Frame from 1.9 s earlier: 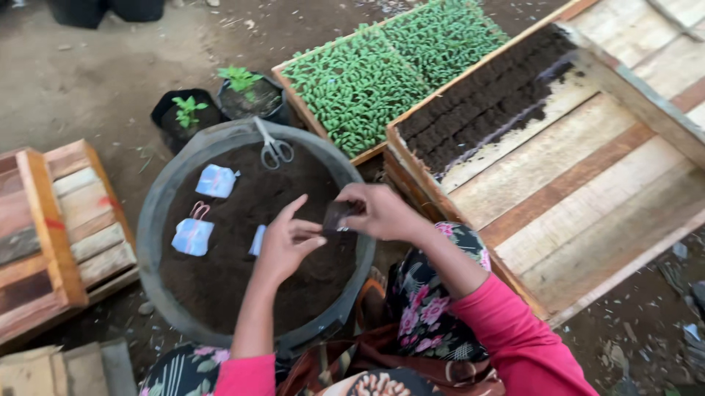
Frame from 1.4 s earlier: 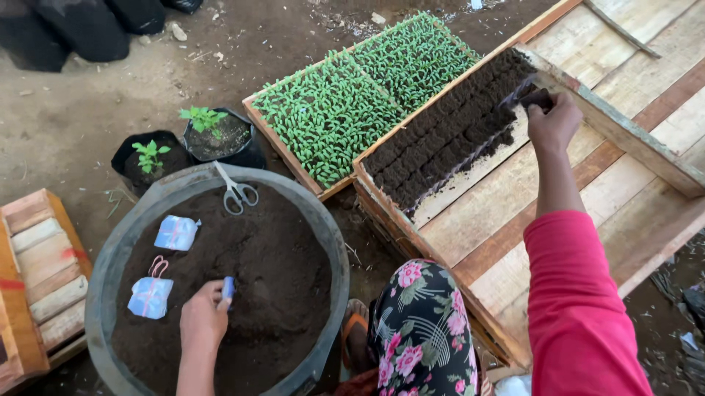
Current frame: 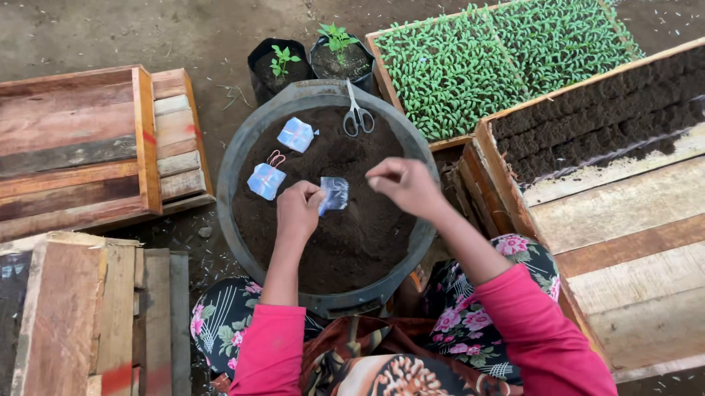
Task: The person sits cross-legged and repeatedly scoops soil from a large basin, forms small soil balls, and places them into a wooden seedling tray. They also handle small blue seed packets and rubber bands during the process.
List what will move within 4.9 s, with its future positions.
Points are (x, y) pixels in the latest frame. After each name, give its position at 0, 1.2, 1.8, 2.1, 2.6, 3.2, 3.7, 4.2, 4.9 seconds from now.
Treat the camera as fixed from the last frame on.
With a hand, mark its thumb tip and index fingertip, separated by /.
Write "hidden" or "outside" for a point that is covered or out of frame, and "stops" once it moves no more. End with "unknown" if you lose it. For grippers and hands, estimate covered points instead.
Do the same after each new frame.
small clear bluish plastic bag: (334, 194) (371, 187) (361, 200) (369, 195) (284, 185) (260, 144) stops
small clear bluish plastic bag: hidden hidden hidden hidden hidden hidden hidden (320, 198) (359, 198)
left hand: (321, 191)/(321, 194) (316, 194)/(314, 200) (346, 190)/(356, 191) (357, 197)/(360, 194) (272, 189)/(274, 188) (273, 166)/(258, 152) (317, 199)/(320, 200) (305, 189)/(310, 191) (351, 197)/(350, 192)
right hand: (372, 186)/(367, 176) (374, 185)/(374, 178) (363, 197)/(366, 188) (369, 201)/(372, 178) (381, 188)/(379, 175) (382, 185)/(378, 176) (379, 190)/(375, 182) (376, 192)/(372, 184) (356, 204)/(355, 178)

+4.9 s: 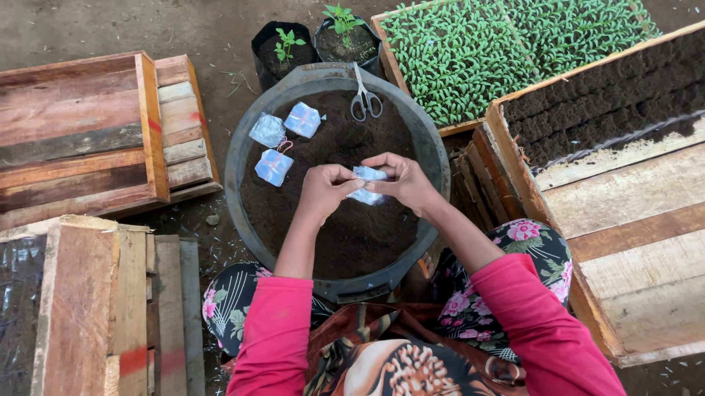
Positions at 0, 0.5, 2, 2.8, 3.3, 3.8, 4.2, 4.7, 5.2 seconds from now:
small clear bluish plastic bag: (367, 184) (366, 180) (266, 124) stops
small clear bluish plastic bag: (369, 185) (370, 180) (378, 165) (362, 180) (350, 183) (365, 180) (354, 182) hidden hidden
small clear bluish plastic bag: hidden hidden (378, 167) (378, 175) (351, 259) stops
left hand: (359, 182)/(357, 178) (356, 182)/(354, 172) (261, 131)/(259, 129) (348, 180)/(348, 176) (342, 183)/(342, 182) (353, 182)/(351, 176) (349, 185)/(354, 179) (362, 192)/(361, 181) (369, 193)/(365, 182)
right hand: (365, 190)/(363, 163) (373, 179)/(371, 157) (389, 160)/(393, 145) (378, 172)/(381, 157) (371, 182)/(370, 176) (386, 179)/(394, 168) (379, 173)/(392, 167) (398, 144)/(385, 143) (395, 136)/(390, 138)

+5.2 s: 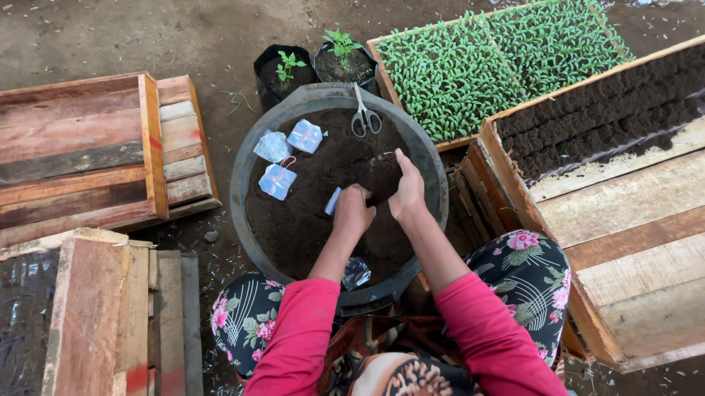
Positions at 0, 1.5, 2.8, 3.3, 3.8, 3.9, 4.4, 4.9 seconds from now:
small clear bluish plastic bag: hidden (378, 195) (377, 198) (422, 205) outside outside outside hidden
small clear bluish plastic bag: (355, 273) (355, 273) (355, 273) (355, 273) (355, 273) (355, 274) (357, 270) (391, 189)
left hand: (373, 207)/(368, 196) (391, 210)/(387, 192) (389, 211)/(385, 198) (410, 227)/(402, 180) (355, 269)/(344, 251) (356, 271)/(344, 254) (355, 263)/(350, 263) (383, 188)/(380, 181)
right hand: (398, 153)/(392, 155) (393, 194)/(389, 181) (395, 207)/(386, 201) (421, 213)/(420, 192) outside outside outside (423, 153)/(414, 141)

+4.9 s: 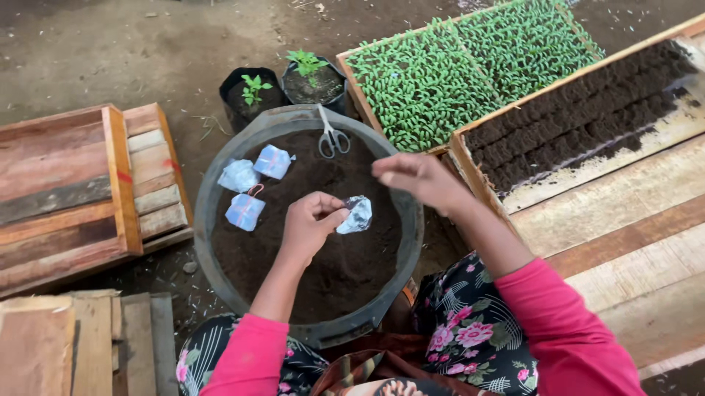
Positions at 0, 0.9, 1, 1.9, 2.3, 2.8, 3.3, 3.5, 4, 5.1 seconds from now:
small clear bluish plastic bag: (355, 215) (341, 191) (341, 192) (330, 201) (328, 208) (333, 209) (338, 210) (340, 210) (339, 215) (644, 115)
left hand: (346, 214)/(343, 207) (336, 196)/(335, 198) (333, 196)/(332, 198) (324, 204)/(319, 201) (324, 209)/(325, 200) (334, 218)/(334, 217) (338, 222)/(332, 219) (338, 220)/(335, 207) (331, 225)/(330, 200) (302, 240)/(291, 217)
right hand: (380, 178)/(372, 165) (356, 194)/(360, 177) (372, 179)/(373, 167) (356, 178)/(360, 168) (352, 187)/(354, 191) (357, 160)/(343, 164) (349, 173)/(337, 173) (346, 213)/(340, 211) (356, 214)/(349, 213) (639, 119)/(649, 105)

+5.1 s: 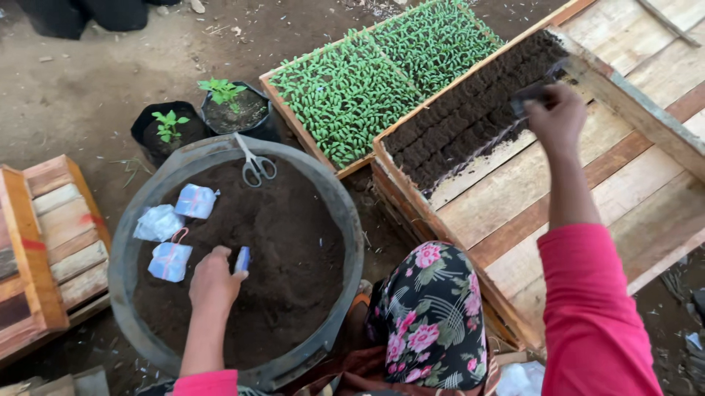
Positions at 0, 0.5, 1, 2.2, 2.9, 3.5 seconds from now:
small clear bluish plastic bag: (533, 100) (562, 73) (560, 72) hidden hidden hidden
small clear bluish plastic bag: hidden (241, 259) (243, 260) (232, 247) (246, 241) (253, 247)
left hand: (243, 275)/(228, 254) (242, 269)/(241, 272) (241, 267)/(241, 269) (225, 253)/(227, 252) (237, 248)/(238, 242) (247, 250)/(243, 244)
right hand: (530, 104)/(535, 91) (566, 89)/(569, 76) (571, 103)/(553, 76) (249, 249)/(242, 241) (260, 240)/(255, 236) (292, 235)/(299, 224)

